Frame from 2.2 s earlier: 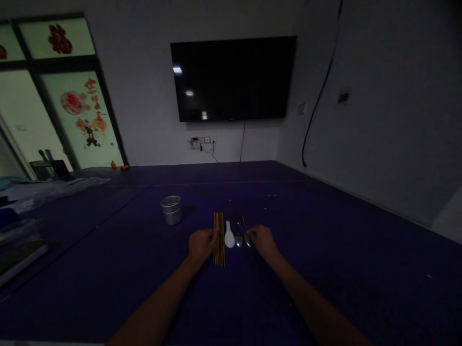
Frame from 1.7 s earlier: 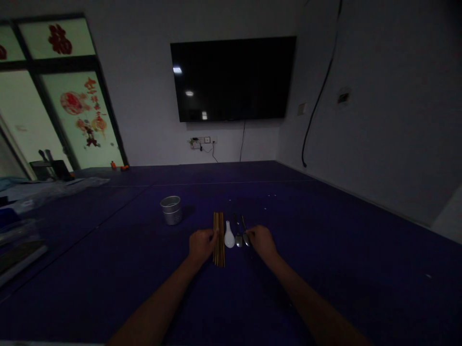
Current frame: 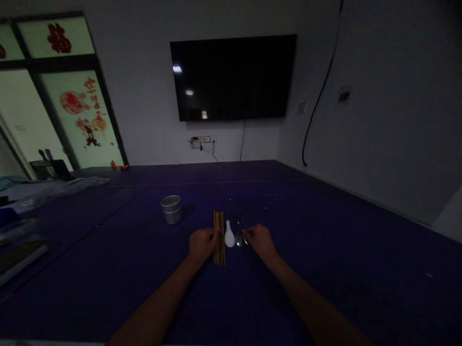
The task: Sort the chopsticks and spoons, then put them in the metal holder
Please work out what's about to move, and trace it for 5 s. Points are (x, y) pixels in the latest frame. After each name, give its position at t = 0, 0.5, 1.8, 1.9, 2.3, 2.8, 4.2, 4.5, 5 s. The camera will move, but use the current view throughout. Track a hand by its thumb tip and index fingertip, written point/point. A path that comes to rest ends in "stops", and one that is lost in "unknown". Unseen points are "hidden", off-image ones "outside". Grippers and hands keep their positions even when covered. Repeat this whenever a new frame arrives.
metal holder cup: (172, 210) (172, 210) (172, 210) (172, 210) (172, 210) (171, 207) (267, 215) stops
left hand: (218, 229)/(213, 244) (218, 229)/(213, 244) (218, 229)/(213, 244) (218, 229)/(213, 244) (207, 222)/(206, 223) (174, 215)/(171, 202) (213, 228)/(211, 236) (214, 230)/(212, 238) (215, 233)/(211, 239)
right hand: (244, 231)/(247, 238) (245, 229)/(247, 234) (238, 236)/(235, 232) (239, 235)/(236, 230) (246, 229)/(240, 224) (244, 227)/(238, 223) (257, 217)/(277, 206) (257, 217)/(280, 206) (255, 217)/(285, 206)

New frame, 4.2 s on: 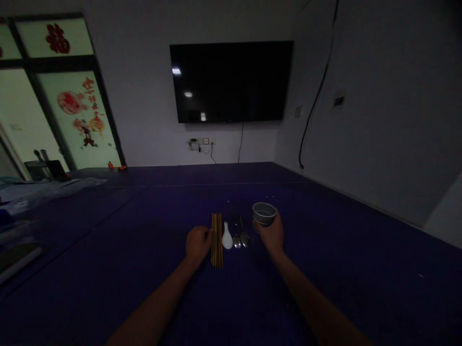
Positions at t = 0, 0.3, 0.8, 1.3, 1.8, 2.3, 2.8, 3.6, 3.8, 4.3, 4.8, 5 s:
right hand: (255, 219)/(275, 207) (255, 218)/(278, 207) (253, 219)/(282, 208) (244, 223)/(244, 212) (233, 233)/(230, 235) stops

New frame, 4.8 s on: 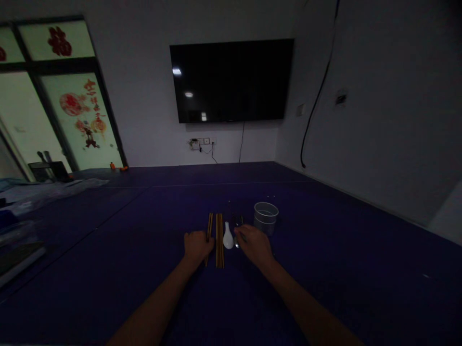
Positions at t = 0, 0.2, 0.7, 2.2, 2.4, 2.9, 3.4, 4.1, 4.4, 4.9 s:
pair of wooden chopsticks: (209, 239) (209, 239) (208, 239) (229, 225) (237, 227) (305, 206) (284, 204) stops
left hand: (211, 238)/(205, 242) (212, 237)/(206, 243) (212, 240)/(207, 245) (224, 238)/(222, 238) (230, 243)/(228, 242) (224, 237)/(224, 225) (222, 236)/(223, 225) (221, 235)/(221, 231) (219, 237)/(217, 240) (218, 242)/(215, 247)
right hand: (237, 231)/(234, 235) (237, 231)/(234, 235) (237, 231)/(234, 235) (235, 227)/(233, 238) (233, 227)/(234, 240) (291, 204)/(284, 208) (277, 204)/(275, 215) (274, 207)/(275, 207) (288, 206)/(288, 201) (232, 237)/(237, 246)

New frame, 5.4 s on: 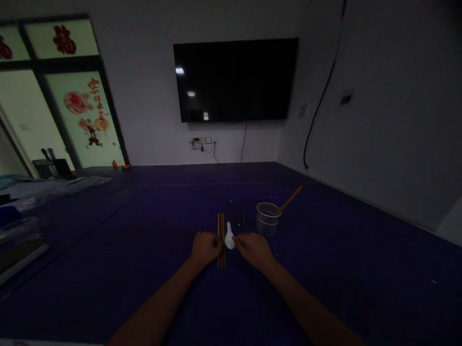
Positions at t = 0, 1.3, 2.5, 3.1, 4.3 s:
pair of wooden chopsticks: (220, 240) (219, 240) (211, 240) (206, 241) (206, 240)
left hand: (220, 243)/(216, 248) (221, 242)/(217, 249) (215, 241)/(210, 247) (212, 240)/(205, 243) (209, 240)/(204, 242)

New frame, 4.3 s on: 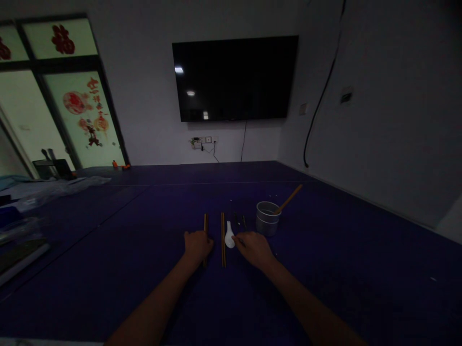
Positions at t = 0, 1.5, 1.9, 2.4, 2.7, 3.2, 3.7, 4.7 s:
pair of wooden chopsticks: (206, 239) (306, 211) (295, 204) (287, 204) stops
left hand: (209, 239)/(205, 241) (226, 235)/(221, 235) (225, 235)/(220, 237) (225, 236)/(219, 238) (224, 236)/(219, 239) (224, 237)/(218, 240) (225, 238)/(218, 242) (226, 247)/(220, 253)
right hand: (234, 238)/(238, 246) (295, 208)/(286, 206) (287, 204)/(282, 208) (280, 206)/(278, 213) (279, 207)/(277, 212) (278, 206)/(280, 212) (293, 204)/(295, 202) (242, 228)/(246, 239)

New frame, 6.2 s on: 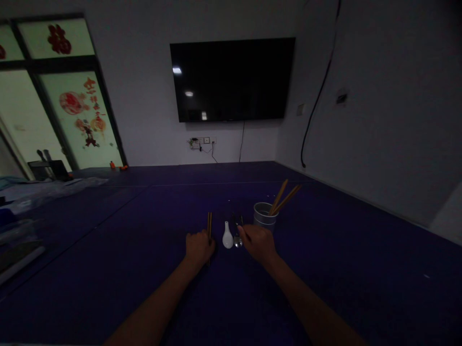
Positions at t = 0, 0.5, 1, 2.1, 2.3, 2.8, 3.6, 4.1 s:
pair of wooden chopsticks: (209, 238) (209, 238) (208, 238) (208, 236) (210, 231) (234, 227) (297, 203) (300, 204)
left hand: (212, 239)/(206, 239) (211, 240)/(206, 240) (210, 241)/(205, 241) (209, 240)/(205, 240) (210, 237)/(206, 237) (230, 245)/(228, 244) (227, 239)/(221, 241) (226, 240)/(220, 242)
right hand: (240, 228)/(243, 239) (239, 229)/(244, 240) (239, 229)/(244, 240) (239, 228)/(243, 240) (237, 228)/(241, 239) (231, 226)/(228, 236) (284, 204)/(280, 209) (288, 205)/(282, 207)

